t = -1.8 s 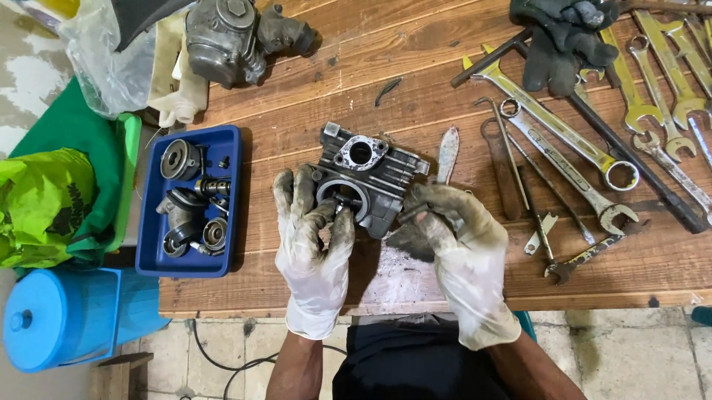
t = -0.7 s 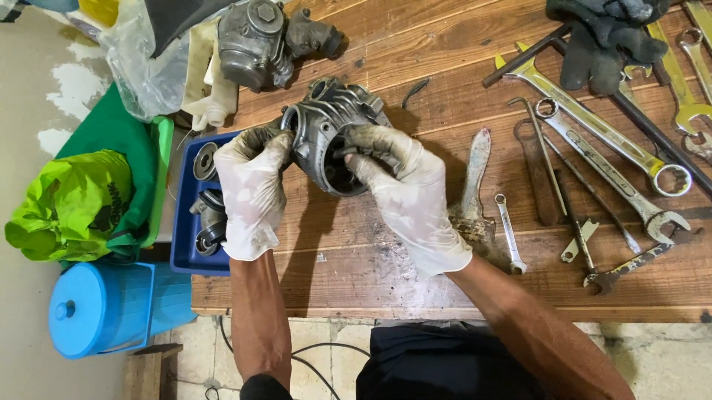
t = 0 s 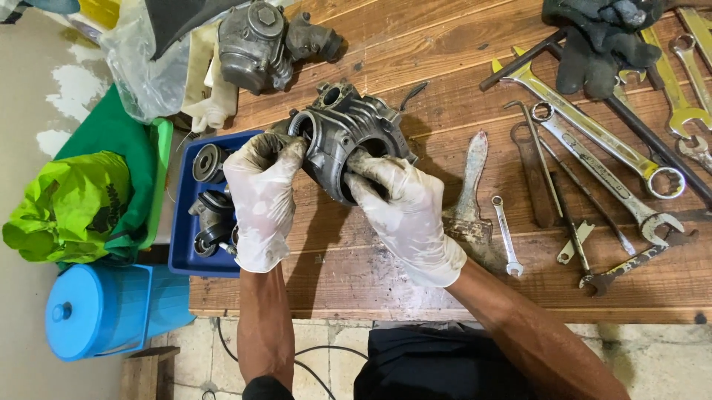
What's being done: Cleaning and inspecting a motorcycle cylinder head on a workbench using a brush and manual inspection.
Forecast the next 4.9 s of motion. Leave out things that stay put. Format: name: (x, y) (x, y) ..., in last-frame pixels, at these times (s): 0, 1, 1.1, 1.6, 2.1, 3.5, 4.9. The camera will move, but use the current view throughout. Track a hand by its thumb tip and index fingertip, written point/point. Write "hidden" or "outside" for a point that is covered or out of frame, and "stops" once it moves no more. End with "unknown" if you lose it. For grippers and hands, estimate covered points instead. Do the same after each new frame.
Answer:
grey finned motorcycle cylinder head: (347, 139) (383, 166) (393, 172) (382, 190) (377, 187) (381, 184) (374, 198)
worn paintbrush: (468, 208) (468, 208) (468, 208) (456, 204) (431, 200) (447, 192) (459, 195)
left hand: (308, 140)/(302, 141) (348, 178)/(344, 180) (362, 186)/(354, 186) (348, 221)/(342, 208) (338, 224)/(332, 205) (351, 224)/(340, 203) (347, 240)/(339, 222)
right hand: (353, 176)/(354, 168) (394, 215)/(399, 209) (400, 225)/(407, 221) (404, 246)/(388, 231) (397, 246)/(392, 219) (406, 240)/(399, 214) (402, 246)/(396, 229)

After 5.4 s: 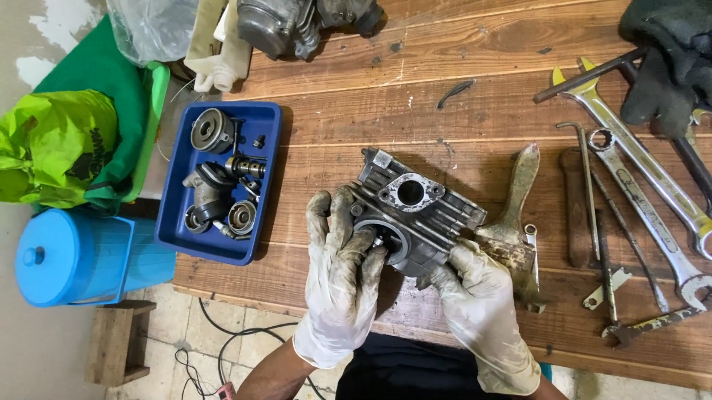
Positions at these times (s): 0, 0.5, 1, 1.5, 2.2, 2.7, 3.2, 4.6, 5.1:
grey finned motorcycle cylinder head: (412, 213) (402, 220) (415, 213) (417, 209) (416, 213) (410, 215) (403, 217) (393, 223) (389, 225)
left hand: (378, 259)/(366, 233) (367, 262)/(366, 244) (380, 255)/(374, 235) (384, 252)/(382, 231) (377, 258)/(377, 239) (373, 266)/(364, 240) (377, 276)/(366, 245) (361, 278)/(347, 268) (376, 274)/(355, 271)
right hand: (425, 266)/(422, 241) (425, 274)/(412, 262) (427, 265)/(420, 243) (433, 258)/(424, 232) (435, 294)/(459, 262) (383, 349)/(383, 255) (390, 342)/(384, 254) (439, 273)/(426, 258) (406, 270)/(399, 259)

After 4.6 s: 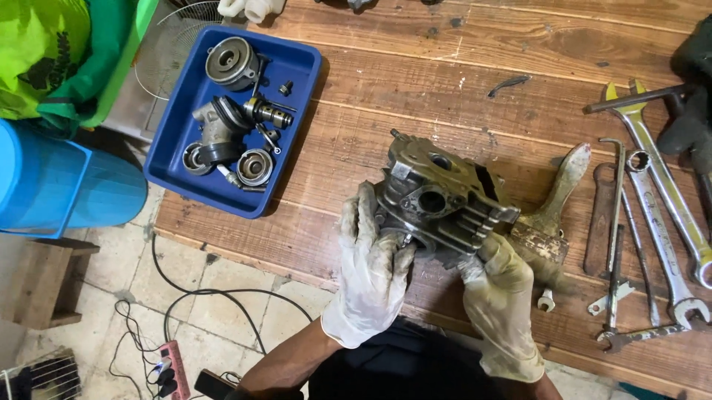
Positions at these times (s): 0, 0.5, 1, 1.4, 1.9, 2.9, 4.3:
left hand: (408, 252)/(395, 239) (419, 251)/(400, 244) (417, 245)/(402, 240) (415, 249)/(400, 244) (410, 250)/(400, 242) (407, 256)/(398, 250) (420, 261)/(413, 266)
right hand: (465, 261)/(459, 244) (440, 252)/(438, 240) (456, 257)/(451, 245) (423, 265)/(458, 238) (407, 248)/(453, 242) (405, 247)/(449, 232) (470, 272)/(466, 243)

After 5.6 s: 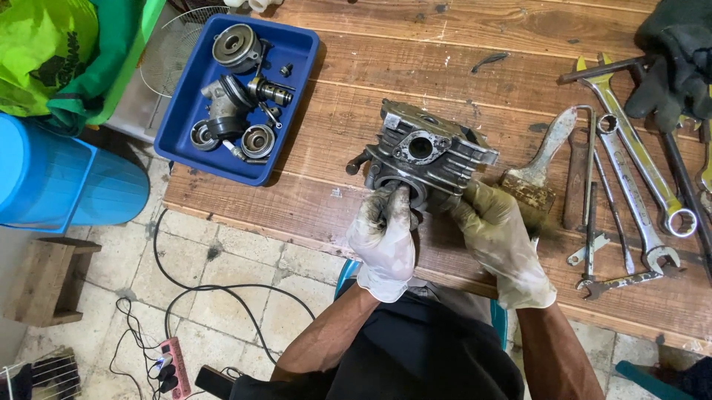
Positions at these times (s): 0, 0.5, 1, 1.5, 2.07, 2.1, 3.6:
grey finned motorcycle cylinder head: (428, 156) (424, 156) (422, 153) (437, 133) (447, 121) stops
dark T-handle socket wrench: (672, 150) (672, 150) (672, 150) (672, 150) (672, 150) (672, 150) (676, 204)
black work gloves: (671, 63) (671, 63) (671, 63) (671, 63) (671, 63) (671, 63) (689, 74)
left hand: (400, 189)/(403, 210) (399, 192)/(406, 208) (401, 191)/(401, 202) (413, 169)/(412, 173) (424, 157)/(424, 171) (424, 157)/(425, 172) (431, 159)/(433, 172)
right hand: (440, 198)/(432, 188) (465, 210)/(459, 190) (657, 228)/(649, 211) (673, 259)/(658, 239) (589, 219)/(598, 189) (601, 216)/(607, 184) (656, 259)/(646, 249)

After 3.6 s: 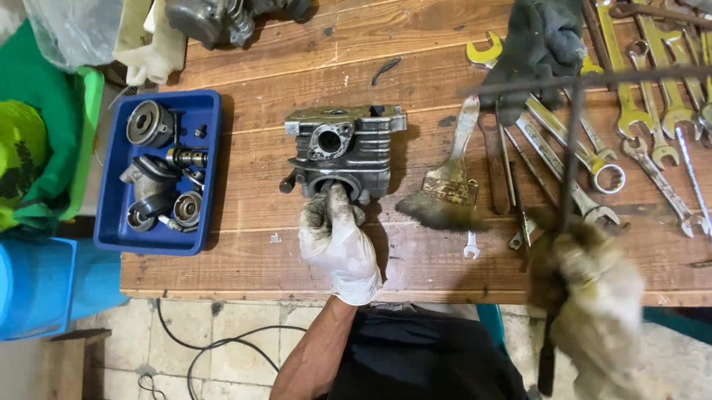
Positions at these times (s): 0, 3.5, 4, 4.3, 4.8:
grey finned motorcycle cylinder head: (343, 150) (350, 137) stops
dark T-handle socket wrench: (568, 178) hidden hidden (476, 223) (475, 224)
left hand: (334, 193)/(340, 204) (340, 176)/(347, 189) (342, 184)/(341, 186) stops

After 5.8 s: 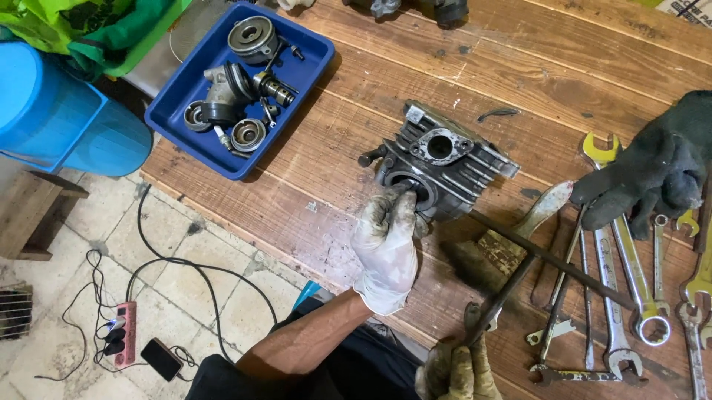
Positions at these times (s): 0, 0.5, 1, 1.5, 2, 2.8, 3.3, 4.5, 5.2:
grey finned motorcycle cylinder head: (445, 160) (445, 161) (440, 158) (451, 161) (459, 163) (443, 159) (428, 155) (431, 150) (416, 146)
dark T-handle socket wrench: (501, 297) (499, 297) (497, 298) (628, 314) (656, 255) (626, 251) stops
thin dark metal rod tool: (553, 317) (553, 317) (553, 317) (553, 317) (553, 317) (553, 317) (553, 317) (572, 310) (468, 246)
left hand: (410, 200)/(406, 196) (412, 203)/(413, 208) (408, 199)/(409, 201) (414, 202)/(411, 197) (422, 207)/(420, 187) (413, 194)/(402, 188) (395, 179)/(385, 174) (396, 183)/(388, 171) (382, 162)/(369, 156)
right hand: (427, 367)/(448, 354) (459, 351)/(475, 311) (461, 351)/(476, 310) (652, 368)/(619, 377) (654, 289)/(671, 273) (638, 297)/(662, 251) (612, 303)/(623, 260) (576, 361)/(584, 328) (486, 279)/(494, 263)

